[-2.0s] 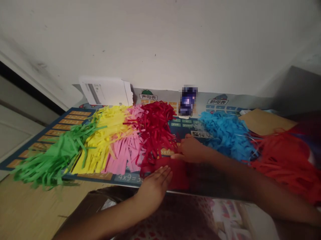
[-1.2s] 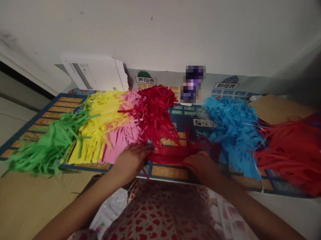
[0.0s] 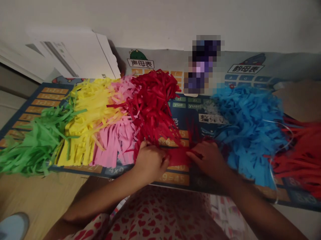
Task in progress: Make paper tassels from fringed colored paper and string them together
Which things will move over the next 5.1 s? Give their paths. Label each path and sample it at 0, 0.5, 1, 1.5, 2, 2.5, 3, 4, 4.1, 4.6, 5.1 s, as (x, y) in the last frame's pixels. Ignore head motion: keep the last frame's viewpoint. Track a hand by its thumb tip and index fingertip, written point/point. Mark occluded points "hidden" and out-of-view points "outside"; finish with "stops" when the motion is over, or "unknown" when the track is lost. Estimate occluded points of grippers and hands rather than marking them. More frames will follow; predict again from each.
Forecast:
red fringed paper sheet: (178, 157) (179, 156) (178, 158) (177, 158) (181, 157) (180, 157) (176, 157) (187, 146) (190, 151) (177, 157) (177, 155)
left hand: (169, 156)/(162, 162) (172, 157)/(168, 158) (166, 158)/(166, 146) (166, 158)/(167, 149) (172, 165)/(174, 163) (171, 173)/(173, 166) (167, 171)/(171, 168) (169, 159)/(171, 158) (169, 160)/(172, 160) (164, 164)/(165, 162) (165, 154)/(161, 157)
right hand: (188, 151)/(193, 156) (187, 149)/(192, 154) (187, 149)/(192, 154) (186, 148)/(192, 154) (189, 146)/(197, 146) (186, 166)/(187, 168) (186, 159)/(188, 162) (203, 154)/(206, 148) (242, 148)/(244, 147) (192, 158)/(190, 159) (189, 152)/(194, 157)

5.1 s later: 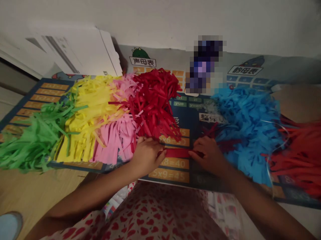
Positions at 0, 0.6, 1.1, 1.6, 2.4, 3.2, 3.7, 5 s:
left hand: (166, 151)/(161, 155) (166, 150)/(167, 145) (165, 161)/(169, 155) (166, 152)/(168, 150) (161, 148)/(160, 151) (164, 150)/(171, 151) (159, 157)/(166, 154) (162, 148)/(161, 147)
right hand: (189, 150)/(194, 155) (191, 147)/(194, 144) (194, 161)/(190, 153) (179, 154)/(182, 150) (189, 152)/(193, 154) (190, 150)/(192, 149) (194, 158)/(189, 152) (186, 153)/(191, 154)

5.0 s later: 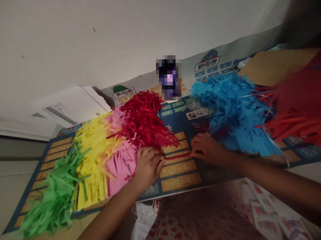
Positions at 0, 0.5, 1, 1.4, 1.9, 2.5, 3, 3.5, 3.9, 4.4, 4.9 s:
red fringed paper sheet: (178, 156) (177, 156) (177, 153) (176, 150) (172, 147) (175, 160) (164, 159) (165, 159) (167, 159) (166, 161) (167, 162)
left hand: (165, 159)/(164, 159) (163, 157)/(162, 159) (175, 160)/(174, 160) (174, 152)/(173, 155) (171, 143)/(177, 138) (177, 150)/(183, 154) (163, 137)/(168, 145) (167, 137)/(170, 146) (166, 138)/(168, 142) (168, 141)/(171, 142) (169, 142)/(172, 141)
right hand: (189, 155)/(194, 154) (189, 151)/(192, 152) (182, 159)/(184, 160) (181, 151)/(182, 153) (181, 153)/(170, 140) (180, 146)/(180, 150) (197, 108)/(196, 109) (193, 113)/(193, 115) (174, 135)/(173, 135) (172, 140)/(173, 139) (173, 140)/(172, 141)

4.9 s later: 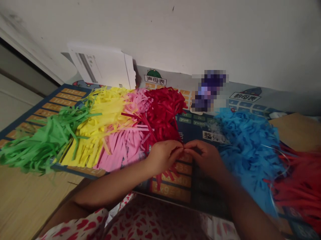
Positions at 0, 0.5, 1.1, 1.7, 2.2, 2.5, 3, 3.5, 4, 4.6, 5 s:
thin white string: (276, 176) (276, 176) (276, 176) (276, 176) (276, 176) (276, 176) (276, 176) (276, 176) (276, 176) (277, 169) (278, 164)
left hand: (182, 149)/(183, 149) (181, 150)/(183, 152) (186, 155)/(186, 150) (185, 145)/(179, 143) (185, 145)/(180, 144) (182, 146)/(181, 145) (182, 146)/(179, 143) (180, 146)/(180, 147) (178, 150)/(181, 151) (184, 151)/(182, 149) (190, 157)/(185, 155)
right hand: (186, 149)/(184, 149) (184, 150)/(183, 148) (185, 151)/(186, 153) (184, 147)/(183, 145) (185, 146)/(183, 148) (187, 146)/(186, 149) (183, 145)/(184, 146) (187, 147)/(185, 148) (185, 149)/(184, 151) (225, 135)/(226, 129) (283, 145)/(278, 145)

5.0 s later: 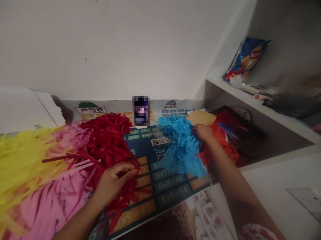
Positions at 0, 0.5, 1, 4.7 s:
red fringed paper sheet: (126, 189) (121, 195) (122, 194) hidden
thin white string: (198, 143) (200, 145) (196, 132) hidden
left hand: (138, 170)/(136, 170) (134, 168)/(134, 167) (131, 169)/(131, 167) unknown
right hand: (194, 131)/(193, 132) (199, 132)/(198, 134) (191, 134)/(191, 136) (73, 169)/(70, 165)

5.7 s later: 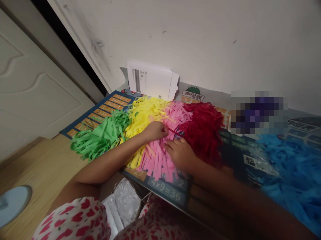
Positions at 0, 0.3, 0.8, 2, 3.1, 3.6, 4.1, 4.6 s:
pink fringed paper sheet: (160, 147) (160, 147) (160, 147) (166, 117) (308, 115) (256, 198) (248, 207) (237, 200)
left hand: (167, 134)/(165, 134) (167, 134)/(166, 135) (165, 134)/(166, 135) (156, 110)/(157, 107) (254, 109)/(238, 103) (225, 194)/(228, 192) (212, 206)/(214, 206) (207, 195)/(214, 187)
right hand: (169, 150)/(165, 146) (169, 151)/(164, 146) (172, 148)/(168, 141) (169, 134)/(166, 129) (281, 102)/(276, 88) outside/(291, 220) (272, 211)/(276, 194) (260, 221)/(245, 209)

